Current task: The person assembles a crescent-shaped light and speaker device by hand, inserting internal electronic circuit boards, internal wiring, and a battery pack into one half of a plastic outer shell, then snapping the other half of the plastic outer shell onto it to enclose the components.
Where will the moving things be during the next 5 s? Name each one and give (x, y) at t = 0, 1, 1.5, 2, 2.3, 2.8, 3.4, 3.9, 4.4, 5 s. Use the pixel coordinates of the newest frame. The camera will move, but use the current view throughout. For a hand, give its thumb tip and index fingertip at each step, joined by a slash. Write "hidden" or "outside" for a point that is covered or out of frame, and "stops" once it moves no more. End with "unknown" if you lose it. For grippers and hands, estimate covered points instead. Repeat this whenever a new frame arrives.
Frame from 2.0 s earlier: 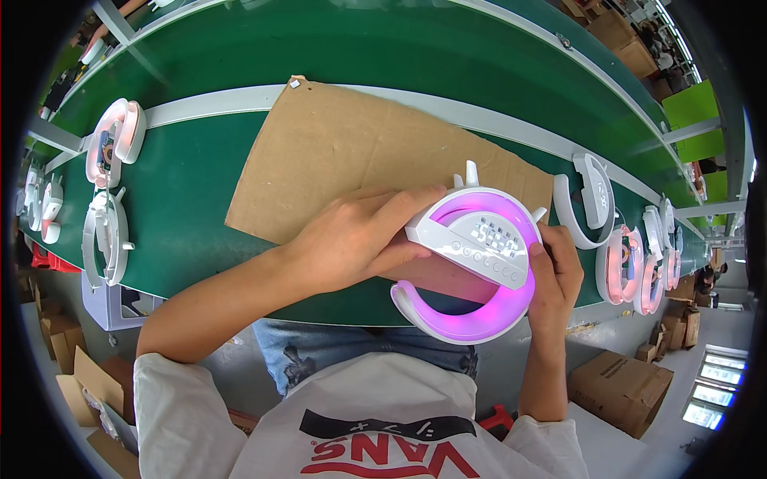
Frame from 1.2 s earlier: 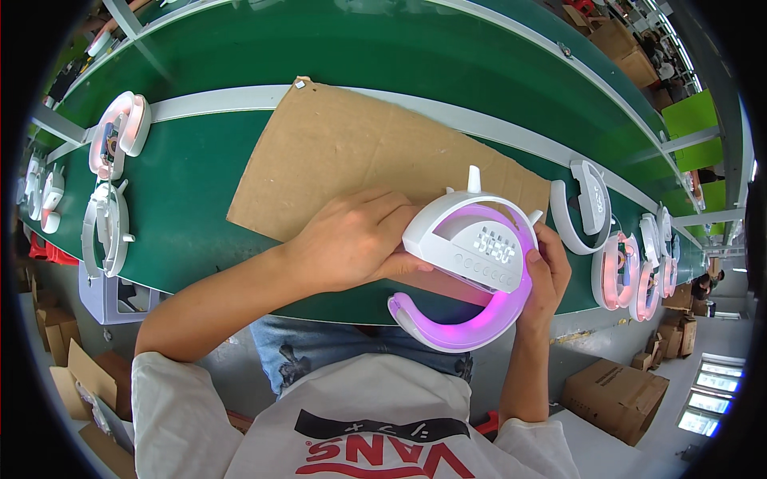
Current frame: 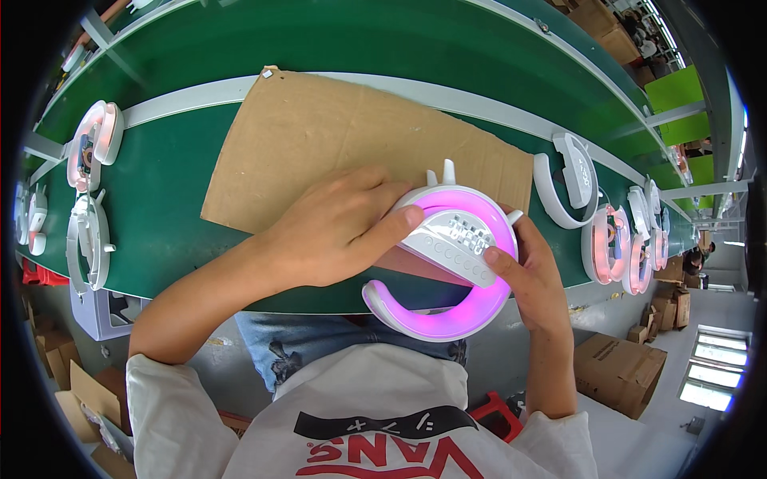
assembled white crescent lamp with purple light: (449, 257) (454, 225) (440, 171) (392, 159) (371, 185) (360, 202) (360, 208) (362, 210) (373, 211) (401, 234)
left hand: (410, 228)/(410, 192) (435, 287)/(423, 150) (413, 232)/(409, 87) (388, 154)/(374, 91) (421, 126)/(389, 135) (413, 138)/(390, 145) (408, 142)/(384, 151) (412, 140)/(399, 149) (336, 145)/(335, 143) (329, 234)/(357, 203)
right hand: (486, 245)/(492, 210) (487, 281)/(550, 128) (463, 244)/(507, 116) (436, 230)/(456, 124) (448, 192)/(443, 152) (491, 156)/(486, 159) (486, 74)/(470, 130) (419, 183)/(415, 251) (456, 149)/(464, 195) (366, 283)/(358, 241)

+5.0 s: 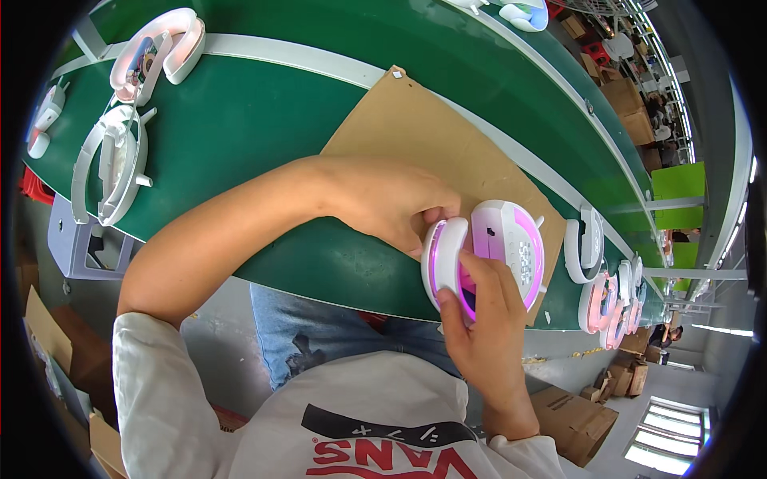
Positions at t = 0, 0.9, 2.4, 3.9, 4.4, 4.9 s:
assembled white crescent lamp with purple light: (489, 257) (492, 249) (506, 235) (499, 227) stops
left hand: (420, 243)/(445, 222) (430, 284)/(436, 257) (469, 293)/(483, 255) (449, 291)/(447, 269) (442, 290)/(440, 271) (436, 298)/(444, 270)
right hand: (443, 293)/(459, 256) (462, 298)/(475, 289) (481, 291)/(493, 265) (476, 300)/(482, 277) (590, 321)/(547, 325) (569, 239)/(534, 297)

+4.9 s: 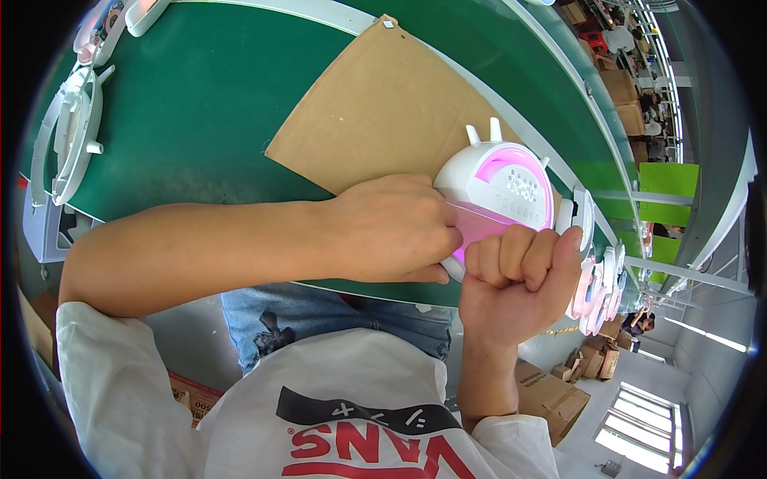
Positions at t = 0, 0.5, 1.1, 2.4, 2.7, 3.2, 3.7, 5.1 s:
assembled white crescent lamp with purple light: (497, 201) (501, 208) (504, 195) (497, 186) (499, 191) (472, 160) (445, 162) (510, 126)
left hand: (422, 275)/(431, 244) (417, 265)/(425, 239) (430, 247)/(470, 231) (415, 218)/(449, 206) (433, 191)/(447, 186) (448, 101)/(440, 73) (425, 90)/(403, 74) (470, 189)/(474, 81)
right hand: (584, 224)/(538, 286) (616, 258)/(568, 308) (715, 310)/(668, 358) (682, 253)/(647, 311) (599, 273)/(544, 309) (704, 238)/(667, 284) (588, 200)/(569, 222) (507, 214)/(518, 133)

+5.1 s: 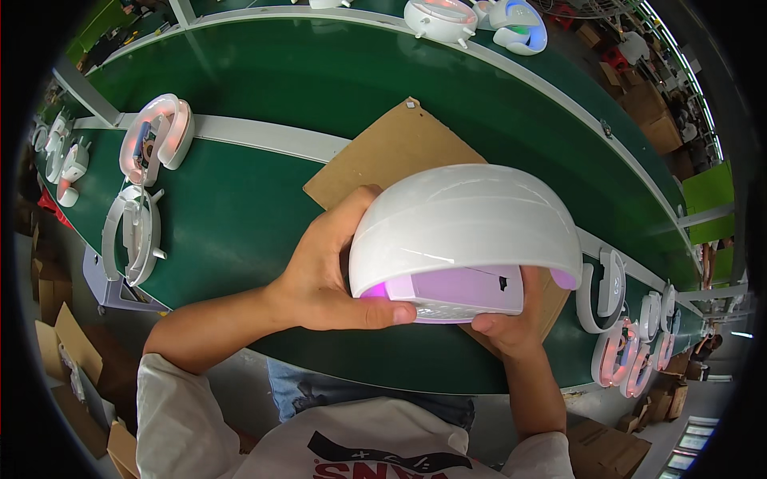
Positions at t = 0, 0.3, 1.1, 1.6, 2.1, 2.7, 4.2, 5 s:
assembled white crescent lamp with purple light: (465, 243) (480, 320) (443, 264) (456, 275) (457, 273) (466, 278) (448, 278) (463, 280)
left hand: (411, 316)/(415, 217) (404, 316)/(434, 206) (420, 274)/(430, 200) (417, 275)/(433, 201) (414, 294)/(435, 205) (409, 323)/(439, 214) (400, 274)/(397, 186) (406, 228)/(422, 198)
right hand: (471, 322)/(494, 234) (487, 315)/(542, 267) (545, 330)/(545, 224) (545, 331)/(529, 225) (518, 335)/(533, 226) (521, 337)/(534, 228) (528, 322)/(519, 219) (516, 258)/(509, 220)

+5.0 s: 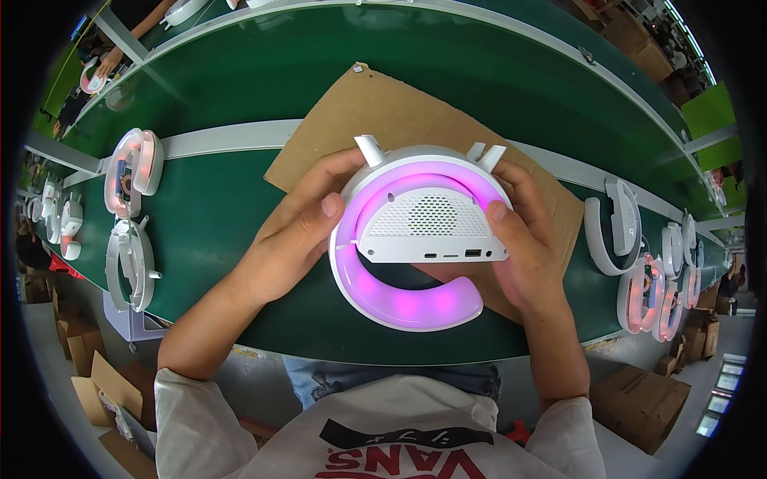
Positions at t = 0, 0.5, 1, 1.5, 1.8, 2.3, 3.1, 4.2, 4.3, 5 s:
assembled white crescent lamp with purple light: (419, 234) (413, 235) (468, 122) (397, 53) (350, 44) stops
brown cardboard sheet: (407, 134) (407, 134) (425, 197) (417, 209) (416, 195) stops
white crescent shell half with display: (615, 225) (615, 225) (615, 225) (615, 225) (615, 225) (615, 225) (603, 221) (285, 235) stops
pink-lit crescent shell half with electronics: (640, 295) (640, 295) (640, 295) (640, 295) (640, 295) (640, 295) (642, 275) (474, 212) (471, 212) (459, 209)
left hand: (338, 188)/(377, 156) (342, 185)/(375, 149) (347, 220)/(355, 185) (354, 254)/(325, 252) (357, 254)/(328, 252) (363, 251)/(361, 242) (566, 269)/(566, 257) (383, 226)/(396, 201) (389, 217)/(402, 194) (395, 247)/(415, 214)
right hand: (493, 200)/(481, 160) (493, 200)/(481, 158) (555, 88)/(532, 88) (457, 28)/(462, 38) (485, 73)/(484, 60) (660, 306)/(665, 295) (610, 315)/(640, 308) (500, 237)/(494, 201) (492, 239)/(484, 202) (453, 258)/(451, 217)

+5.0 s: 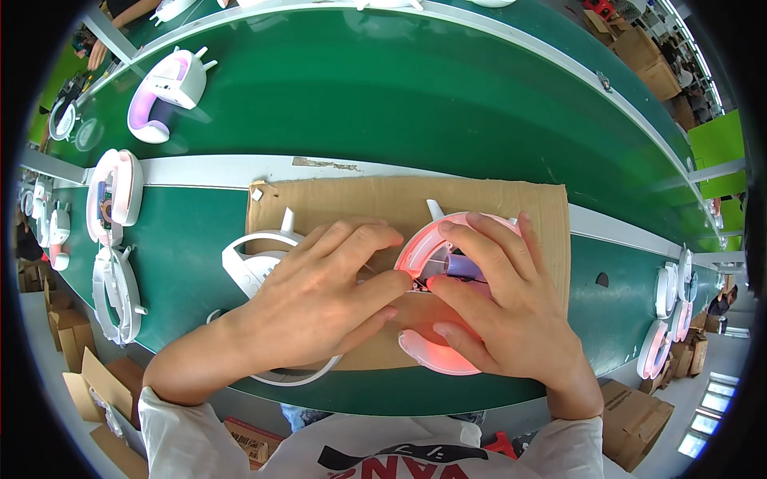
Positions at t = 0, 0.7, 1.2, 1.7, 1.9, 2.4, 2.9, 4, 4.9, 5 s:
pink-lit crescent shell half with electronics: (455, 281) (461, 305) (461, 303) (458, 305) (461, 309) (463, 308) (464, 309) (456, 312) stops
left hand: (384, 310)/(408, 282) (392, 330)/(428, 303) (391, 336)/(432, 308) (396, 331)/(426, 295) (400, 329)/(425, 293) (402, 325)/(424, 296) (406, 337)/(433, 308) (400, 322)/(425, 305) (390, 319)/(415, 299) (392, 318)/(413, 297)
right hand: (444, 327)/(446, 287) (474, 328)/(463, 307) (464, 333)/(456, 309) (460, 329)/(456, 306) (450, 328)/(460, 302) (471, 328)/(459, 320) (463, 324)/(456, 309) (447, 329)/(452, 304) (455, 326)/(447, 303) (453, 326)/(449, 300)

